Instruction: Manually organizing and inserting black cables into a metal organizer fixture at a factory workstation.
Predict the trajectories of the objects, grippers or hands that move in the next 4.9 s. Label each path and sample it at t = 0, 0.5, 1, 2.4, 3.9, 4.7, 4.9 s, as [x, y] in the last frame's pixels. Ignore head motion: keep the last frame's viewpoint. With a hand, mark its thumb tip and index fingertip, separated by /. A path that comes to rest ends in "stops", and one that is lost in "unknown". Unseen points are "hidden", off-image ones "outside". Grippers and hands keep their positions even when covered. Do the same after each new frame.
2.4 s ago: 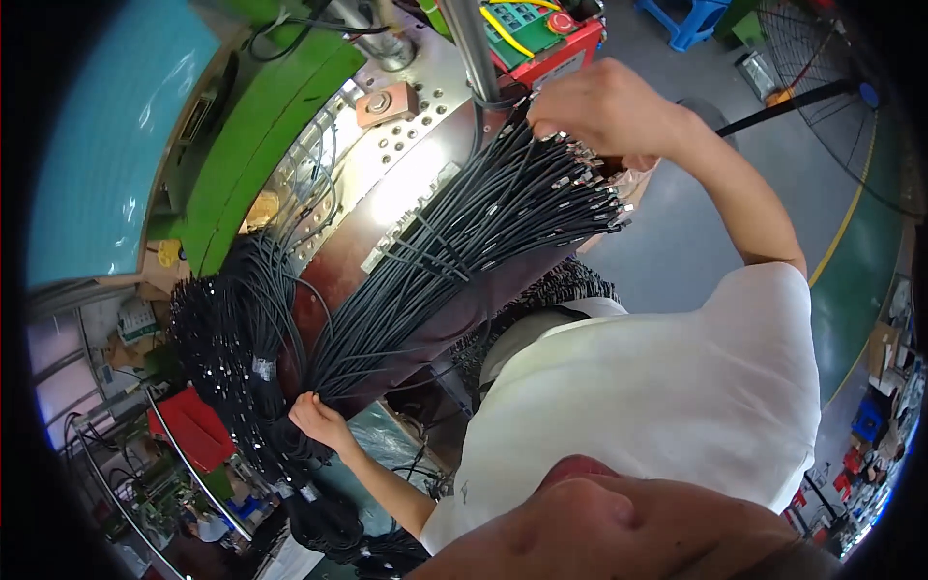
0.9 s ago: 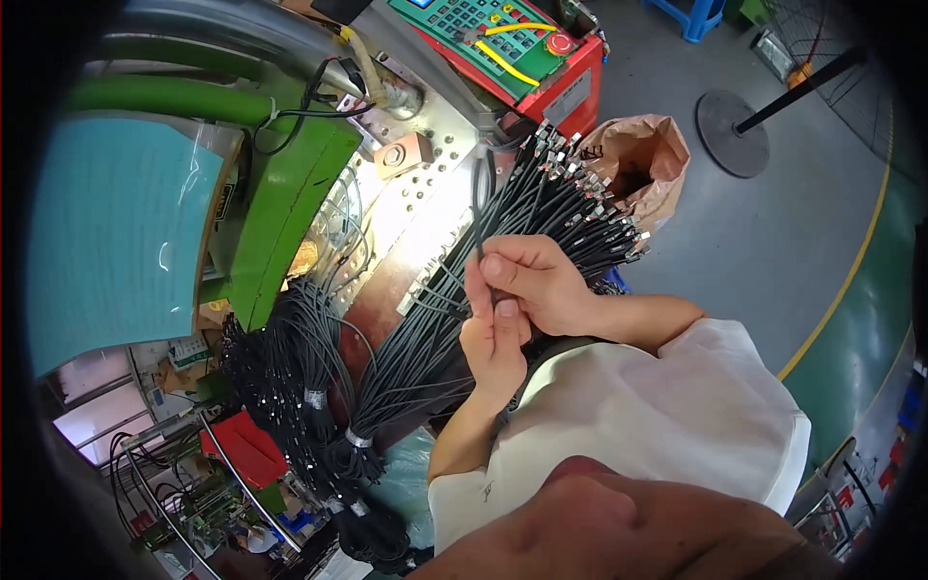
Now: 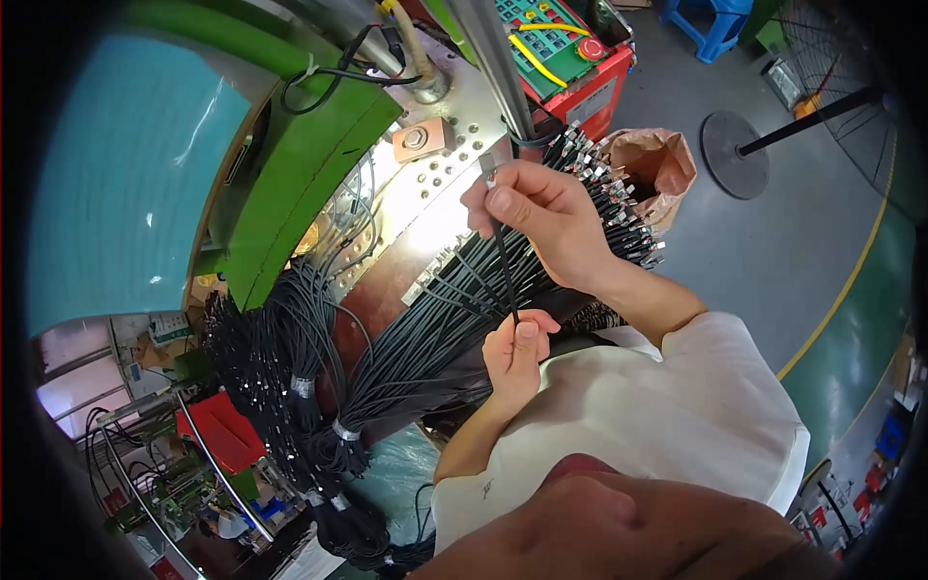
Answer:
slotted metal fixture bar: [439, 264] [439, 264] [439, 264] [438, 261] [463, 245] [401, 166] hidden
set of four black cables: [352, 225] [352, 225] [352, 225] [352, 225] [345, 361] hidden hidden
set of four black cables: [467, 293] [467, 293] [467, 293] [492, 280] [509, 277] [406, 234] [399, 240]
left hand: [520, 319]/[548, 325] [255, 444]/[260, 424] [453, 262]/[445, 243] [523, 322]/[504, 305] [275, 377]/[290, 378] [350, 200]/[369, 196] [351, 186]/[362, 191]
right hand: [494, 195]/[482, 209] [528, 205]/[484, 196] [496, 353]/[494, 355] [493, 212]/[482, 204] [426, 201]/[407, 198] [388, 150]/[386, 140] [402, 136]/[401, 127]

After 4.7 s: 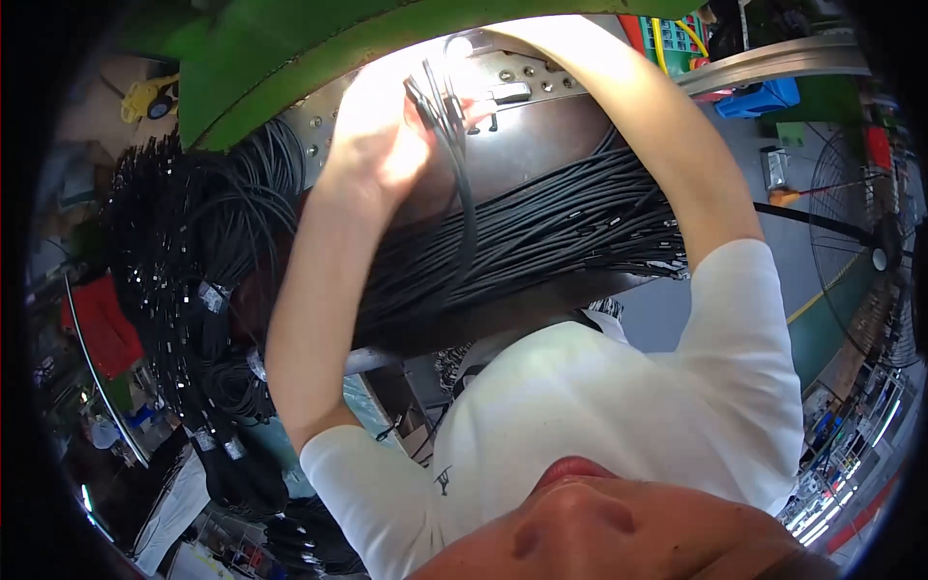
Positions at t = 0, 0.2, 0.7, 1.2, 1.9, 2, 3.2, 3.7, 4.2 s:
black plastic molding runner: [481, 116] [481, 116] [481, 116] [481, 116] [481, 116] [481, 116] [481, 116] [634, 127] hidden
set of four black cables: [450, 130] [421, 134] [463, 124] [467, 120] [460, 171] stops
left hand: [410, 52]/[442, 60] [406, 40]/[413, 53] [388, 71]/[399, 41] [389, 57]/[381, 46] [430, 382]/[427, 369] [405, 358]/[395, 343] [587, 346]/[594, 270] [480, 247]/[480, 220] [471, 256]/[470, 234]
right hand: [455, 27]/[451, 15] [481, 21]/[476, 12] [475, 44]/[477, 38] [481, 31]/[487, 33] [714, 232]/[721, 210] [645, 273]/[644, 249] [589, 130]/[582, 101] [669, 135]/[671, 117] [518, 121]/[520, 110]

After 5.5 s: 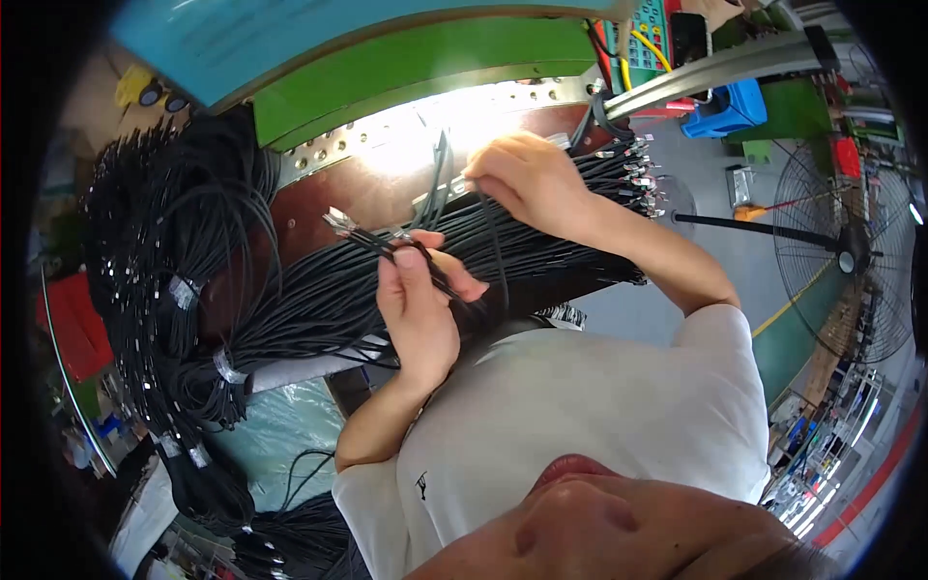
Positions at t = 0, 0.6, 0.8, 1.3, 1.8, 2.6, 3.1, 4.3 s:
set of four black cables: [438, 174] [438, 174] [438, 174] [438, 174] [438, 174] [438, 174] [438, 174] [435, 128]
set of four black cables: [428, 264] [460, 252] [479, 253] [470, 263] [479, 257] [504, 233] [515, 209] [504, 225]
left hand: [408, 245]/[445, 240] [443, 228]/[481, 233] [470, 242]/[503, 253] [458, 242]/[501, 253] [475, 239]/[515, 253] [461, 202]/[493, 203] [537, 212]/[560, 236] [419, 75]/[456, 88]
right hand: [486, 186]/[486, 175] [486, 196]/[479, 184] [501, 194]/[488, 183] [505, 191]/[495, 178] [489, 186]/[489, 174] [530, 165]/[525, 158] [533, 173]/[526, 160] [554, 160]/[538, 157]

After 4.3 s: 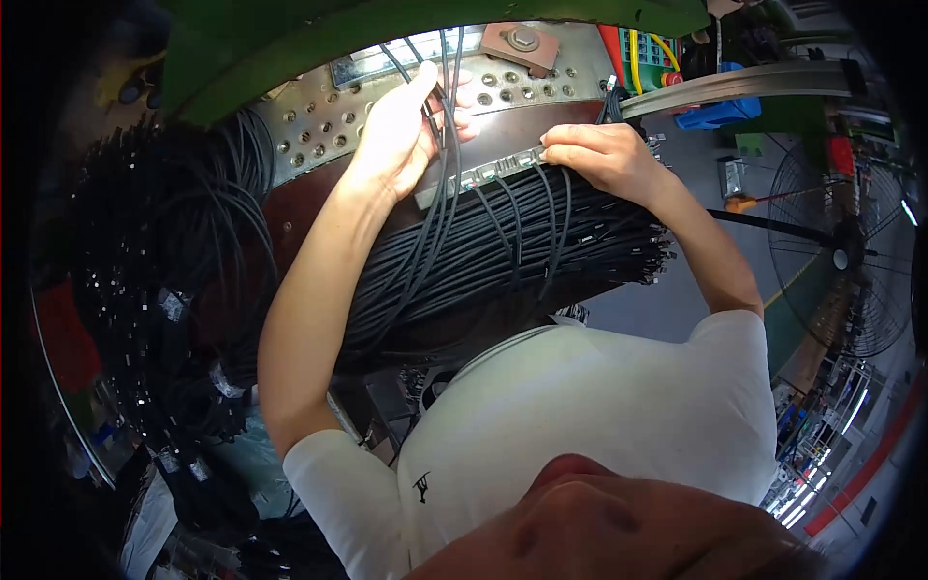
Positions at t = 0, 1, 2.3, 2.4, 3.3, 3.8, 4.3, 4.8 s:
slotted metal fixture bar: [406, 52] [386, 58] [434, 132] stops
set of four black cables: [444, 123] [426, 157] hidden hidden hidden hidden hidden hidden
set of four black cables: [522, 225] [522, 225] [409, 133] [419, 134] [427, 141] [431, 142] [457, 131] [456, 127]
left hand: [428, 66]/[466, 81] [430, 161]/[453, 194] [371, 43]/[390, 56] [376, 36]/[369, 26] [368, 60]/[345, 49] [378, 61]/[351, 45] [398, 45]/[353, 25] [392, 41]/[357, 23]
right hand: [567, 160]/[551, 157] [438, 82]/[429, 64] unknown

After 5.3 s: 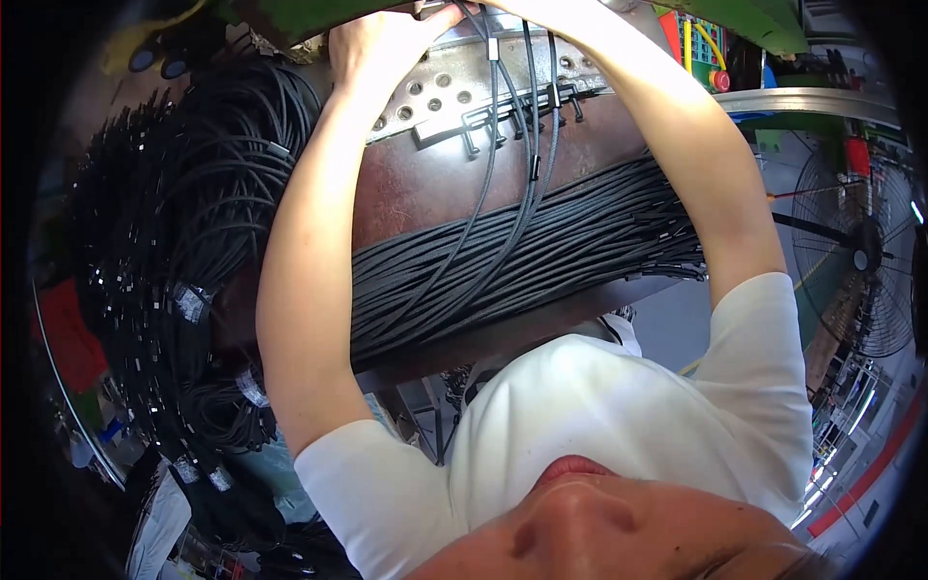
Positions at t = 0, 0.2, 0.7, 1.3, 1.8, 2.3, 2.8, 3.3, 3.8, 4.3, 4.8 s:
slotted metal fixture bar: [502, 112] [502, 112] [502, 112] [502, 112] [502, 112] [502, 112] [502, 112] [502, 112] [502, 112] [502, 112] [563, 122]
set of four black cables: [522, 109] [526, 108] [528, 110] [493, 128] [463, 132] [491, 140] [491, 140] [491, 140] [402, 185] [531, 200] [531, 200]
left hand: outside outside [458, 5]/outside [453, 19]/outside [431, 32]/[410, 5] [414, 363]/[399, 343] [416, 340]/[402, 317] [497, 379]/[487, 351] [456, 278]/[383, 222] [322, 258]/[319, 241] [557, 257]/[531, 263]

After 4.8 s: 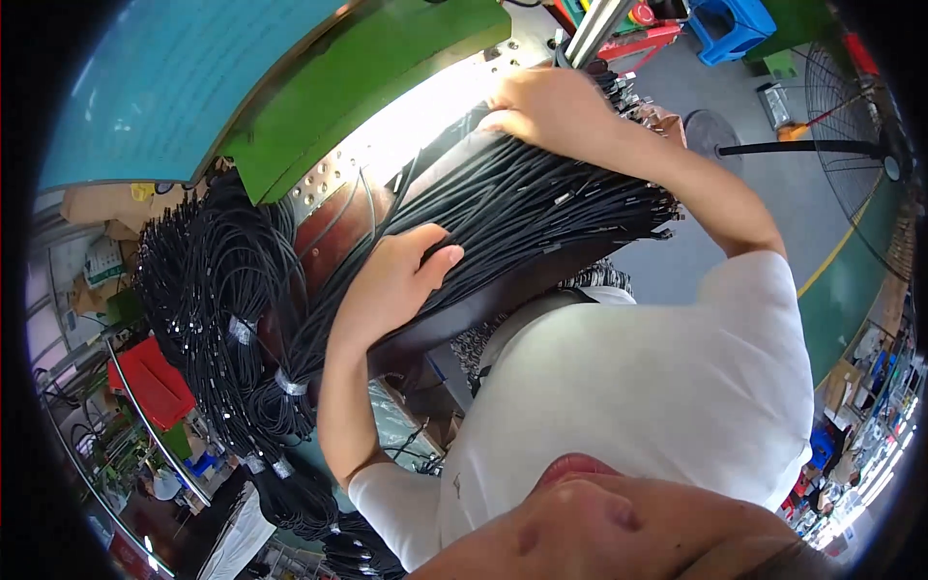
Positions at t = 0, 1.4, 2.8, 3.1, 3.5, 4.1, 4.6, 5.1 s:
slotted metal fixture bar: [464, 130] [461, 159] [453, 165] [444, 176] [436, 178] [441, 180] [449, 170] [450, 170]
set of four black cables: hidden [473, 222] [454, 235] [453, 238] [453, 237] [472, 239] [480, 223] [487, 221]
left hand: [455, 251]/[444, 260] [476, 228]/[499, 211] [425, 227]/[476, 228] [427, 226]/[477, 225] [445, 239]/[486, 232] [454, 227]/[485, 246] [452, 216]/[495, 242] [477, 202]/[513, 236]
right hand: [492, 123]/[505, 103] [500, 151]/[489, 131] [449, 165]/[452, 155] [454, 180]/[454, 175] [464, 162]/[455, 151] [470, 172]/[454, 161] [491, 157]/[488, 147] [489, 148]/[483, 145]

